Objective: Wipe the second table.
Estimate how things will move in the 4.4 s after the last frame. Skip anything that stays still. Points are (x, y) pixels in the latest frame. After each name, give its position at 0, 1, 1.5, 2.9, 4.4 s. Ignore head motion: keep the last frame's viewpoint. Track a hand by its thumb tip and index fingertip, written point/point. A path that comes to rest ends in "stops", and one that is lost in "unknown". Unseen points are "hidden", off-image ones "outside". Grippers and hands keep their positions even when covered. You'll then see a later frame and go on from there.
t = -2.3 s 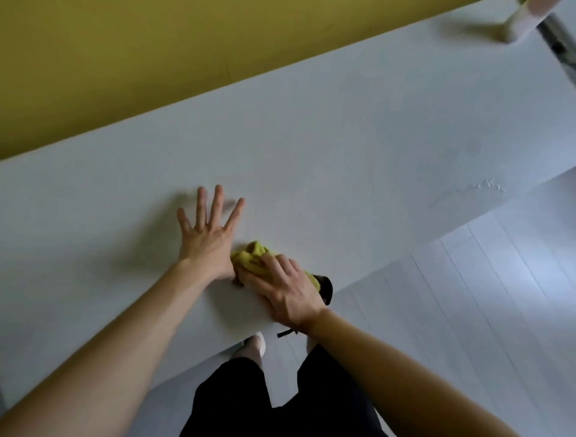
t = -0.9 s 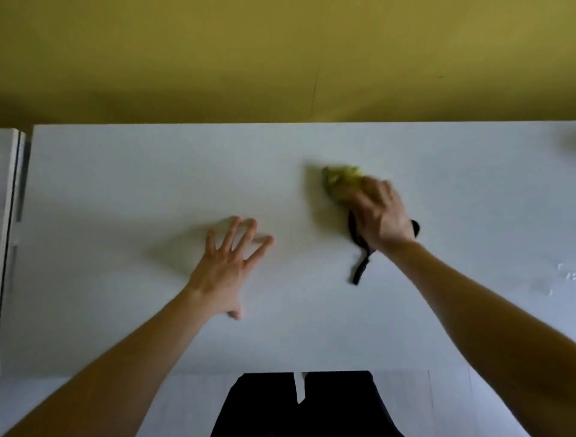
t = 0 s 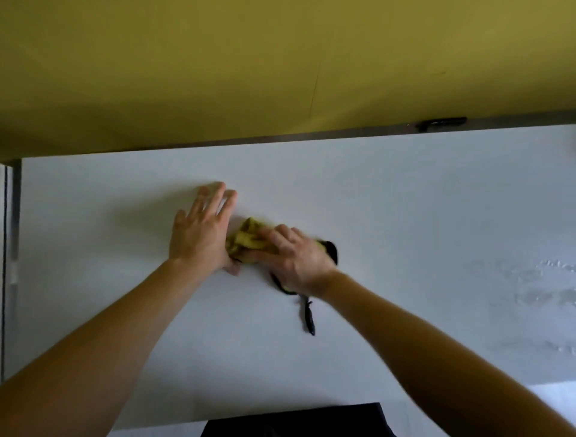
yellow-green cleaning cloth with black trim: (261, 241) (231, 160) (284, 143) (376, 170) (445, 148)
left hand: (243, 272)/(232, 186) (250, 270)/(228, 184) (249, 267)/(229, 182) (364, 262)/(351, 188) (359, 262)/(350, 186)
right hand: (269, 254)/(245, 246) (228, 175)/(212, 153) (278, 160)/(272, 128) (379, 177)/(366, 151) (440, 165)/(445, 134)

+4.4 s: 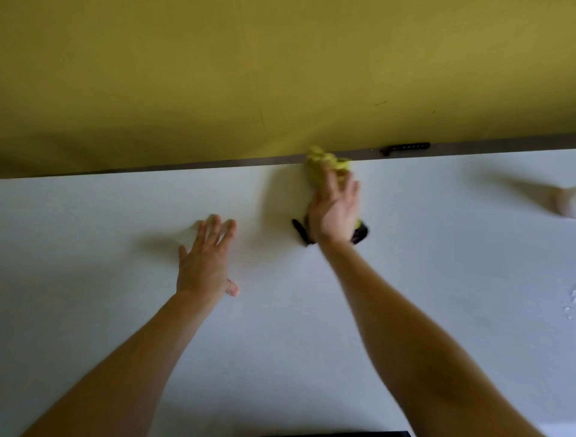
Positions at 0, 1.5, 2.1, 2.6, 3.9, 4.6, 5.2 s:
yellow-green cleaning cloth with black trim: (329, 177) (420, 218) (373, 273) (381, 318) (359, 395) (397, 339) (413, 282)
left hand: (241, 289)/(230, 213) (293, 355)/(278, 259) (268, 391)/(260, 299) (234, 414)/(240, 321) (332, 369)/(337, 290) (349, 339)/(344, 264) (351, 339)/(349, 264)
right hand: (325, 193)/(329, 163) (422, 230)/(425, 198) (362, 281)/(370, 255) (370, 329)/(377, 302) (359, 414)/(343, 388) (404, 343)/(385, 335) (423, 288)/(405, 275)

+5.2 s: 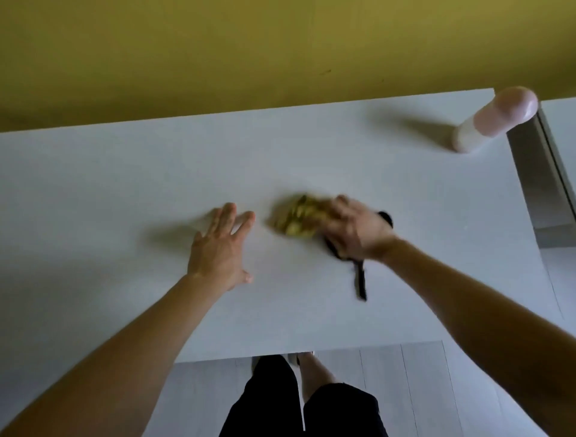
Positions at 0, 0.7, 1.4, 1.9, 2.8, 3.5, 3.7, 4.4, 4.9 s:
yellow-green cleaning cloth with black trim: (312, 218) (372, 114) (258, 128) (283, 121) (362, 190) (407, 221) (405, 221) (444, 169) (430, 157)
pink and white bottle: (494, 119) (494, 119) (494, 119) (494, 119) (494, 119) (494, 119) (483, 114) outside outside
left hand: (258, 275)/(251, 203) (277, 224)/(255, 142) (278, 226)/(247, 149) (277, 227)/(250, 148) (279, 221)/(251, 148) (376, 216)/(392, 193) (377, 203)/(394, 193) (419, 173)/(430, 146) (387, 211)/(366, 144)
right hand: (324, 224)/(304, 211) (373, 129)/(374, 98) (264, 136)/(250, 120) (285, 134)/(273, 112) (366, 203)/(356, 185) (471, 148)/(509, 127) (458, 131)/(484, 115) outside (425, 161)/(428, 140)

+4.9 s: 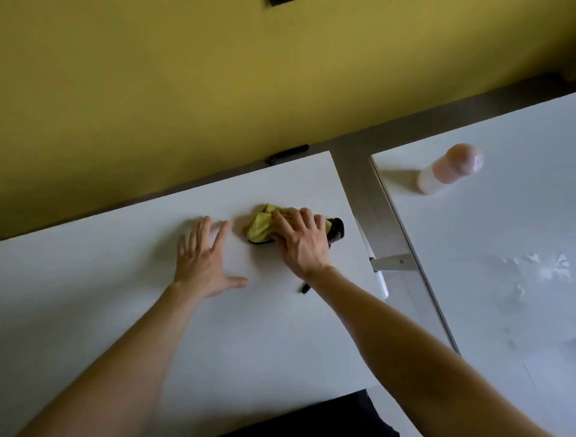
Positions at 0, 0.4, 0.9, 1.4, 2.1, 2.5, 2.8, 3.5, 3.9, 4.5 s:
yellow-green cleaning cloth with black trim: (281, 225) (278, 175) (257, 183) (297, 164) (289, 259) (288, 214) (324, 178) (256, 283) (298, 241) (237, 346)
left hand: (249, 284)/(224, 221) (246, 301)/(215, 224) (246, 304)/(216, 227) (247, 303)/(217, 225) (247, 306)/(218, 226) (247, 308)/(218, 225) (247, 307)/(220, 225) (204, 325)/(196, 303) (202, 326)/(197, 302) (198, 325)/(196, 302)
right hand: (275, 231)/(277, 209) (283, 179)/(272, 157) (252, 186)/(243, 170) (289, 162)/(292, 149) (286, 264)/(276, 251) (286, 225)/(283, 205) (318, 180)/(320, 165) (252, 298)/(235, 275) (296, 253)/(286, 223) (236, 365)/(219, 336)

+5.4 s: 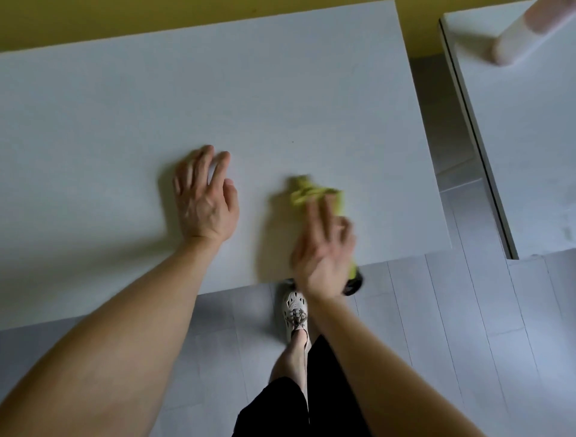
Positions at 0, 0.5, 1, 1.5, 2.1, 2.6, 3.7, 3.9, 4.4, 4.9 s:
yellow-green cleaning cloth with black trim: (320, 212) (407, 209) (406, 201) (388, 52) (390, 31) (388, 16) (387, 13) (400, 56) (385, 18) (386, 41)
left hand: (223, 177)/(222, 154) (229, 179)/(231, 157) (319, 111)/(310, 91) (316, 110)/(310, 87) (316, 112)/(308, 88) (315, 114)/(307, 89) (316, 113)/(306, 90) (317, 112)/(306, 89) (315, 112)/(307, 89) (320, 112)/(307, 86)
right hand: (307, 231)/(313, 195) (406, 218)/(404, 189) (402, 216)/(403, 182) (383, 72)/(381, 33) (392, 48)/(396, 11) (383, 16)/outside (386, 15)/outside (400, 66)/(409, 35) (382, 24)/outside (386, 45)/(395, 14)

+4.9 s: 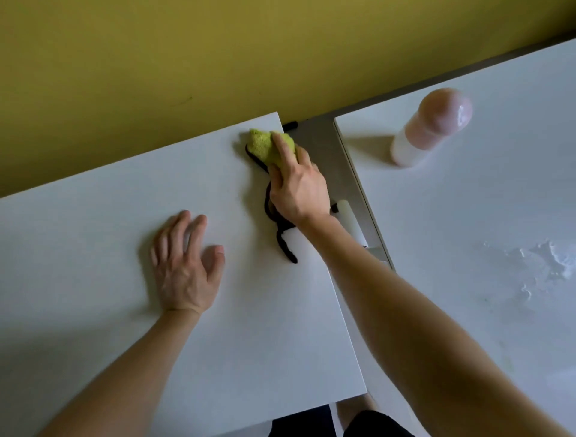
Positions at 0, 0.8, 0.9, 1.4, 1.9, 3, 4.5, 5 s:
yellow-green cleaning cloth with black trim: (275, 158) (309, 265) (328, 331) (315, 292) (347, 390) (338, 388) (293, 397) outside
left hand: (214, 242)/(197, 216) (252, 357)/(238, 308) (255, 388)/(238, 319) (252, 402)/(234, 320) (256, 402)/(236, 322) (193, 396)/(220, 368) (192, 391)/(220, 372) (170, 390)/(192, 372)
right hand: (273, 163)/(279, 130) (308, 274)/(312, 242) (329, 340)/(334, 309) (313, 300)/(321, 269) (349, 402)/(376, 379) (332, 396)/(366, 390) (287, 407)/(321, 398) outside/(213, 431)

